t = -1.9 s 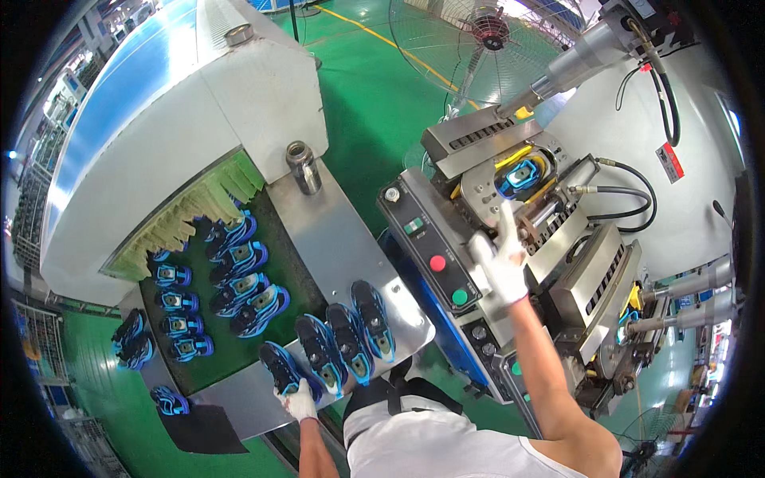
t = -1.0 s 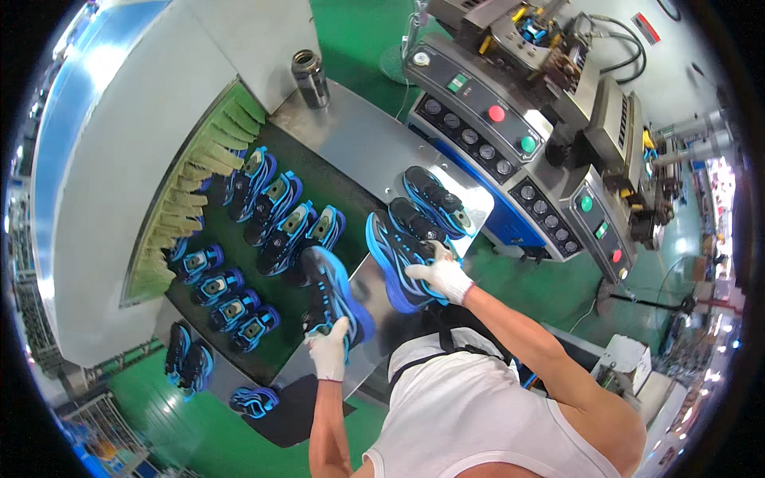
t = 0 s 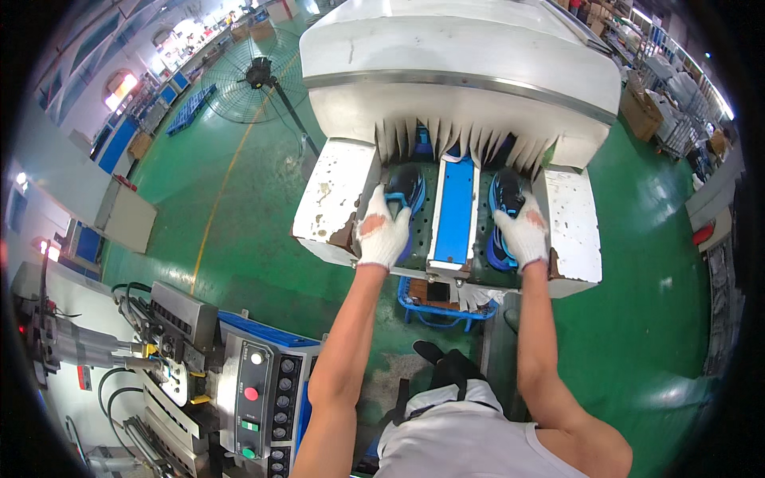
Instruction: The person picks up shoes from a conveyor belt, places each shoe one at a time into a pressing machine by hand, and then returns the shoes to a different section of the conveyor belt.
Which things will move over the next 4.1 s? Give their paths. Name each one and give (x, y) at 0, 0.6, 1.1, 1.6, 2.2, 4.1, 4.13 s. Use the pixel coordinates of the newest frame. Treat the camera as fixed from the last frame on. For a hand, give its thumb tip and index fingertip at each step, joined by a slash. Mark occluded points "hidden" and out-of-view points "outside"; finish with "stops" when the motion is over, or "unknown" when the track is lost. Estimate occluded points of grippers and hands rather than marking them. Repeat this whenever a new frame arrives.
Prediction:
black and blue sneaker: (404, 206) hidden hidden hidden (212, 333) hidden hidden
black and blue sneaker: (504, 215) (405, 271) (405, 271) (405, 271) (405, 271) hidden hidden
black and blue sneaker: outside outside outside outside (246, 440) (178, 318) (178, 318)
left hand: (406, 210)/(380, 185) outside outside outside (217, 446)/(189, 436) outside outside
right hand: (499, 215)/(525, 193) (366, 366)/(353, 347) (367, 420)/(348, 404) outside/(371, 474) (280, 432)/(280, 415) (283, 399)/(250, 404) (284, 400)/(250, 400)

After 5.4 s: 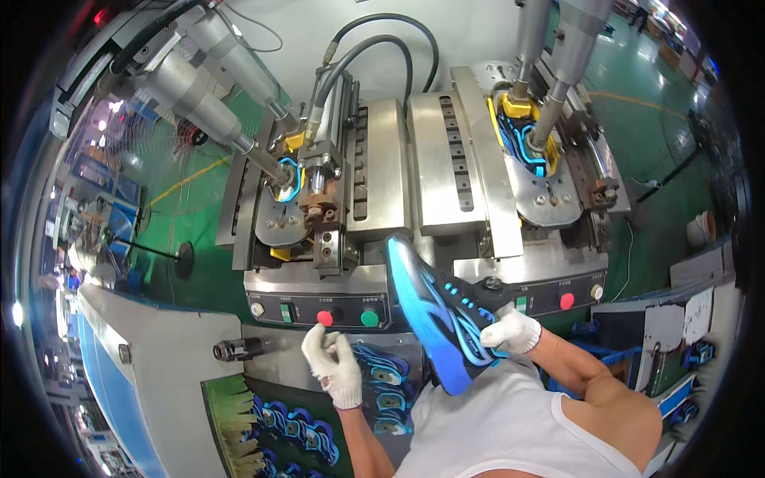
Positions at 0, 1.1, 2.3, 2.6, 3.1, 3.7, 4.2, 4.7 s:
black and blue sneaker: (288, 177) (288, 177) (304, 174) (229, 258) (331, 456) (371, 447) (364, 475) (352, 455)
black and blue sneaker: (388, 424) (388, 424) (388, 424) (388, 424) (388, 424) (388, 424) (368, 410) (385, 431)
black and blue sneaker: (440, 313) (473, 274) (450, 280) (336, 223) (332, 183) (291, 221) (291, 221) hidden
left hand: (338, 338)/(319, 325) (356, 364)/(350, 358) (302, 188)/(286, 172) (254, 292)/(228, 284) (356, 462)/(341, 466) (399, 431)/(388, 447) (390, 468)/(389, 467) (374, 462)/(359, 465)
right hand: (480, 340)/(454, 303) (518, 298)/(493, 292) (459, 312)/(455, 279) (351, 233)/(353, 220) (327, 181)/(333, 179) (364, 297)/(336, 276) (388, 417)/(364, 403) (392, 437)/(396, 408)

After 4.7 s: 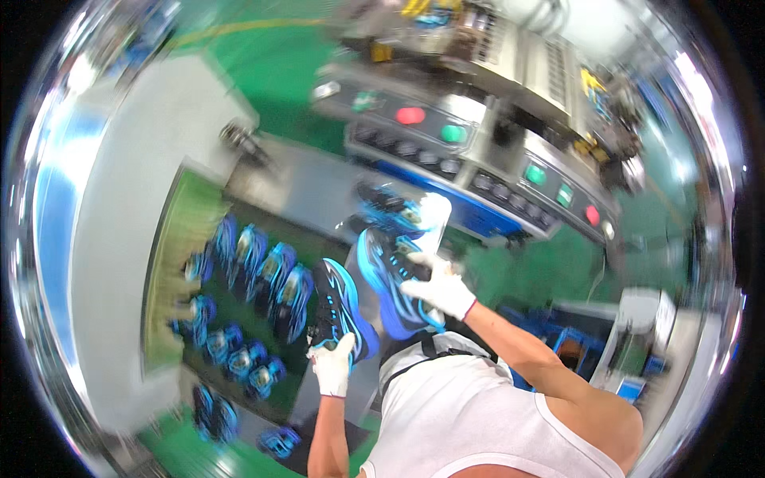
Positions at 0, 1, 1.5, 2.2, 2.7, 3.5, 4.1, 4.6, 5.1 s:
black and blue sneaker: (339, 311) (661, 350) hidden hidden hidden hidden hidden hidden hidden
black and blue sneaker: (397, 281) (625, 403) (653, 361) (653, 361) (653, 361) (653, 361) hidden hidden hidden
black and blue sneaker: (593, 97) (593, 97) (593, 97) (593, 97) (593, 97) (586, 107) (377, 292) (367, 266) (370, 275)
black and blue sneaker: (293, 304) hidden hidden (310, 295) (598, 178) (631, 203) (570, 114) (588, 104) (588, 104)
left hand: (352, 337)/(323, 344) (640, 360)/(651, 341) (337, 240)/(327, 244) (304, 305)/(296, 302) (574, 137)/(589, 119) (577, 103)/(570, 99) (376, 313)/(350, 322) (379, 280)/(343, 287) (268, 279)/(264, 283)
right hand: (405, 290)/(412, 260) (633, 397)/(633, 410) (549, 293)/(561, 280) (464, 282)/(468, 254) (565, 208)/(553, 190) (620, 229)/(616, 235) (556, 108)/(560, 116) (518, 170)/(528, 139) (460, 230)/(460, 191)

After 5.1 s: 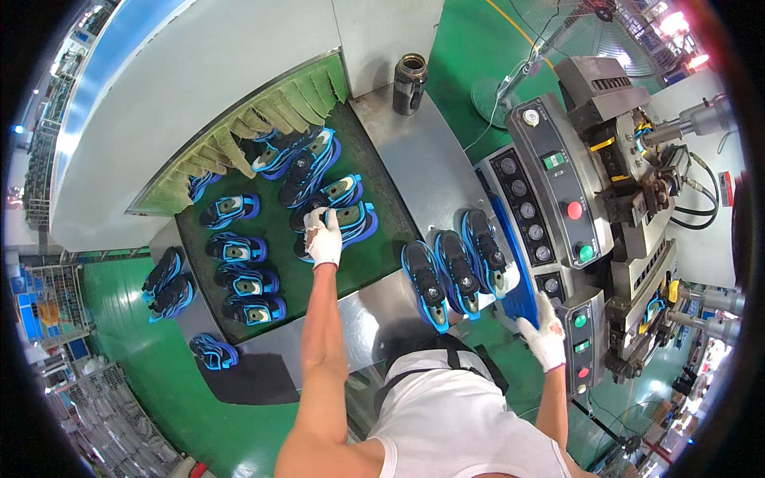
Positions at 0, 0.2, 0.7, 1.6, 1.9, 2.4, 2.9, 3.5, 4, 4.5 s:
black and blue sneaker: hidden hidden (654, 157) (654, 157) (654, 157) (654, 157) (628, 152) (642, 155) (512, 199) (395, 296)
black and blue sneaker: (338, 229) (389, 247) (624, 299) (619, 309) (609, 306) (643, 311) (642, 310) (648, 301) (615, 148) (608, 155)
left hand: (336, 213)/(329, 212) (389, 241)/(384, 235) (623, 208)/(636, 177) (461, 271)/(452, 247) (458, 275)/(445, 252) (606, 186)/(618, 171) (611, 156)/(623, 141) (635, 147)/(640, 138) (466, 205)/(458, 190) (391, 298)/(363, 295)
right hand: (521, 323)/(542, 294) (461, 312)/(477, 267) (596, 326)/(588, 307) (606, 350)/(603, 321) (591, 341)/(591, 318) (614, 334)/(618, 306) (617, 343)/(615, 315) (631, 326)/(629, 303) (616, 143)/(616, 145) (610, 138)/(612, 137)

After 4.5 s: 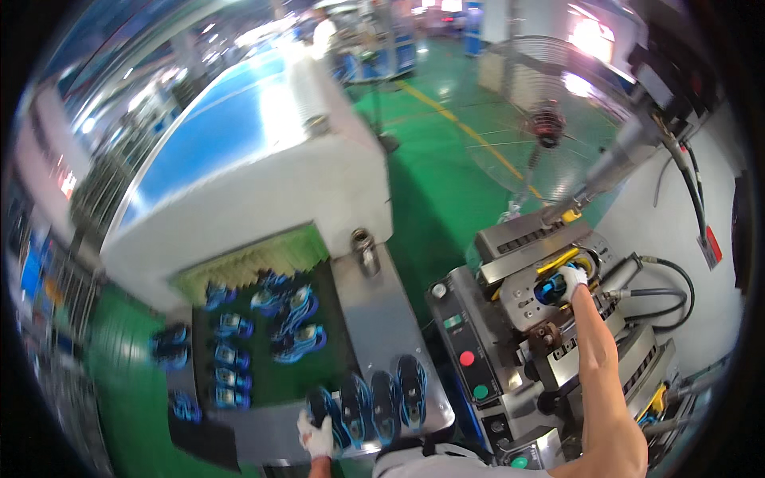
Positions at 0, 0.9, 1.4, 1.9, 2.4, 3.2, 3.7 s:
black and blue sneaker: (355, 410) (358, 407) outside hidden hidden hidden hidden
black and blue sneaker: (324, 418) (275, 425) (360, 459) hidden hidden hidden hidden
black and blue sneaker: (558, 284) (580, 263) stops
black and blue sneaker: (299, 343) (299, 343) hidden hidden hidden (294, 361) (323, 374)
left hand: (327, 422)/(304, 414) (281, 436)/(268, 429) (342, 450)/(336, 423) unknown
right hand: (558, 266)/(564, 264) (350, 421)/(373, 404) outside/(407, 477) unknown

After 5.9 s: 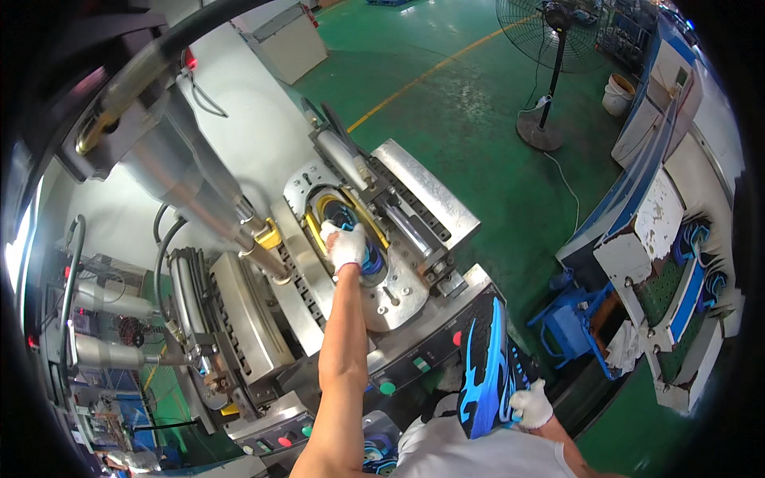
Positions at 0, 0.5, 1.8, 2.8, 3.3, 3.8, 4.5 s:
black and blue sneaker: hidden hidden (373, 462) (660, 378) (699, 326) (675, 322) hidden
black and blue sneaker: (356, 241) (333, 331) outside (602, 368) (677, 283) hidden hidden
black and blue sneaker: (493, 368) (373, 269) (316, 338) hidden hidden hidden hidden
left hand: (361, 223)/(329, 219) (325, 356)/(300, 338) outside (576, 396)/(561, 368) (659, 311)/(657, 275) outside outside
right hand: (502, 398)/(501, 368) (410, 274)/(415, 272) (383, 467)/(364, 459) (646, 397)/(666, 383) (696, 326)/(707, 319) (509, 387)/(507, 361) outside/(384, 463)

